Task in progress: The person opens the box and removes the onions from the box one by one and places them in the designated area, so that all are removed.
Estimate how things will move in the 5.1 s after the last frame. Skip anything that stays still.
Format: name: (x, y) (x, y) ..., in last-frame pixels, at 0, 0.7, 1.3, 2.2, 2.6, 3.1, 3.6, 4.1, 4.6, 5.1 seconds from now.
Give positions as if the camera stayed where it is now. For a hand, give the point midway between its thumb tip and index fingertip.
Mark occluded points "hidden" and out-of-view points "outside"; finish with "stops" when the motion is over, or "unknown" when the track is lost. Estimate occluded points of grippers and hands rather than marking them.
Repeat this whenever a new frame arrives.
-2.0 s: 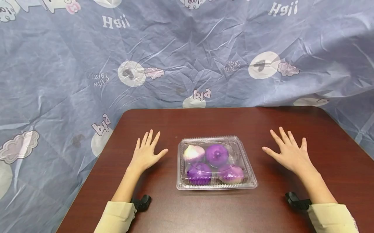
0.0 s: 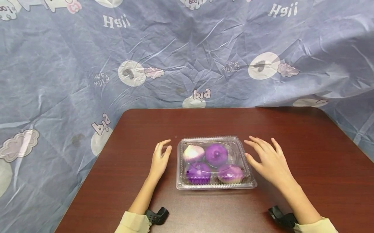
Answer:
clear plastic clamshell box: (214, 163) (214, 163) (214, 163) (212, 159) (211, 153) (212, 150) stops
left hand: (175, 144) (183, 148) (183, 149) (181, 148) (181, 148) (182, 151) (186, 158) stops
right hand: (250, 149) (217, 157) (190, 174) (185, 176) (185, 168) (186, 165) stops

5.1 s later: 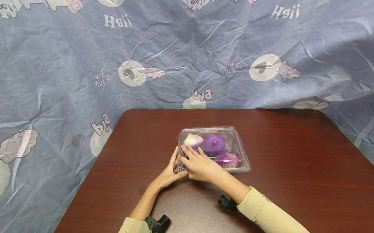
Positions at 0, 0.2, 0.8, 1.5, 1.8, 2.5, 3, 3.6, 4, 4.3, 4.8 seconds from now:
right hand: (188, 166) (189, 166) (188, 164) (189, 165) (188, 163) (188, 161) (185, 157) (184, 153) (184, 148) (198, 139) (225, 126)

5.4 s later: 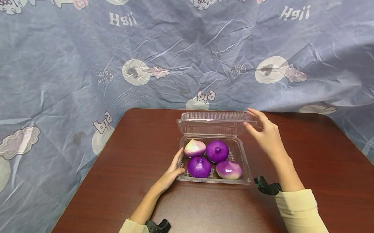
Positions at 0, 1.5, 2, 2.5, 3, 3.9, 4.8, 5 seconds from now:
right hand: (250, 116) (241, 128) (240, 130) (240, 132) (244, 130) (236, 139) (229, 171) (228, 171)

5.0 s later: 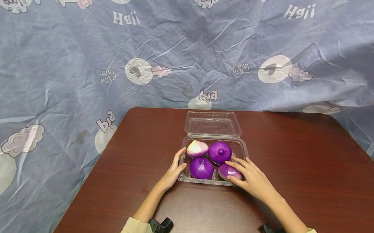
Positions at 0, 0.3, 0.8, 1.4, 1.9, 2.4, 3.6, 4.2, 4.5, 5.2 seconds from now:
light purple onion: (231, 172) (232, 172) (233, 171) (246, 158) (262, 144) (265, 146) (266, 149) (263, 155) stops
right hand: (231, 171) (230, 171) (232, 169) (250, 156) (266, 142) (266, 147) (269, 146) (263, 143) (257, 144) (223, 154)

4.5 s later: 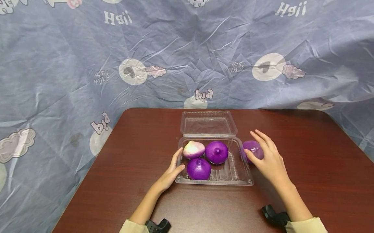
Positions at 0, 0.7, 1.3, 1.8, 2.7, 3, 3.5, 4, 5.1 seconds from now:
deep purple onion: (216, 152) (216, 152) (217, 154) (217, 155) (231, 151) (247, 148) (275, 140) (286, 145) (286, 151)
right hand: (252, 142) (219, 153) (215, 155) (216, 155) (232, 152) (248, 148) (277, 137) (288, 142) (288, 148)

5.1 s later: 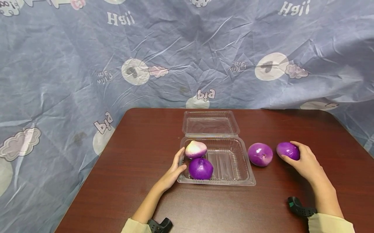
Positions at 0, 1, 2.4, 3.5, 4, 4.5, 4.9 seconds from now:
right hand: (291, 148) (286, 142) (243, 147) (199, 168) (199, 170) (200, 168) (201, 167)

